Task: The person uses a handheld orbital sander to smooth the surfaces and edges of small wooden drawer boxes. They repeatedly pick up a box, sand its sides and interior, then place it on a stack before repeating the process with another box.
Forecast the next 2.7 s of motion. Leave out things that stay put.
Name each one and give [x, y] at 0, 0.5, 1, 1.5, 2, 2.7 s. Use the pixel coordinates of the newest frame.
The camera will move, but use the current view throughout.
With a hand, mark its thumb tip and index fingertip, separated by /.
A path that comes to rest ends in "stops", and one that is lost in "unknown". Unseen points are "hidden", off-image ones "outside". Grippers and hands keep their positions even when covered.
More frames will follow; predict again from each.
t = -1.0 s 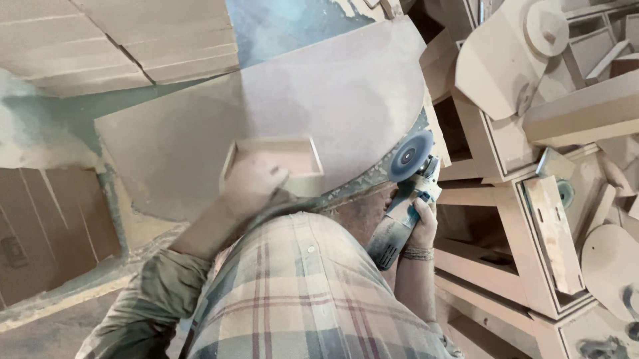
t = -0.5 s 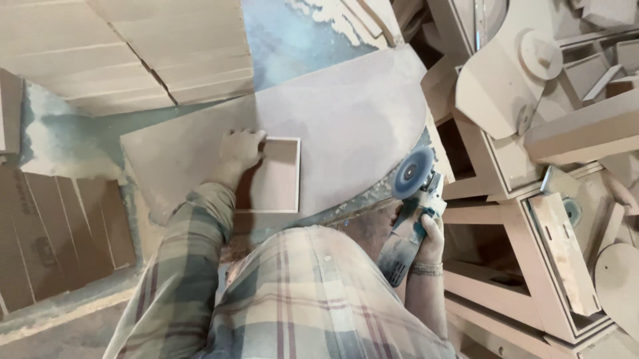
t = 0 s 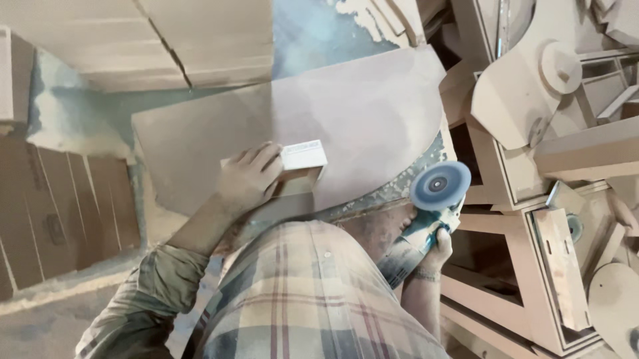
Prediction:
small wooden drawer box: [282, 175] [310, 163] [292, 163] [281, 163] [300, 160] [287, 156]
handheld power sander with blue disc: [427, 219] [418, 208] [314, 164] [286, 166] [394, 152] [360, 127]
left hand: [279, 175]/[280, 159] [262, 169]/[259, 148] [262, 175]/[255, 154] [266, 175]/[258, 155] [261, 172]/[251, 149] [260, 177]/[247, 137]
right hand: [443, 230]/[422, 204] [425, 219]/[417, 186] [330, 199]/[320, 143] [309, 197]/[287, 146] [396, 182]/[405, 134] [377, 147]/[381, 106]

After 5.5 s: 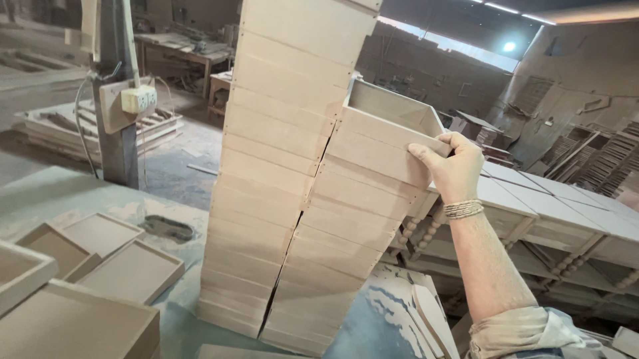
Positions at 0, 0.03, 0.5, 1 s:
right hand: [413, 146]/[432, 144] [413, 148]/[432, 146] [409, 151]/[436, 138] [408, 152]/[449, 128]

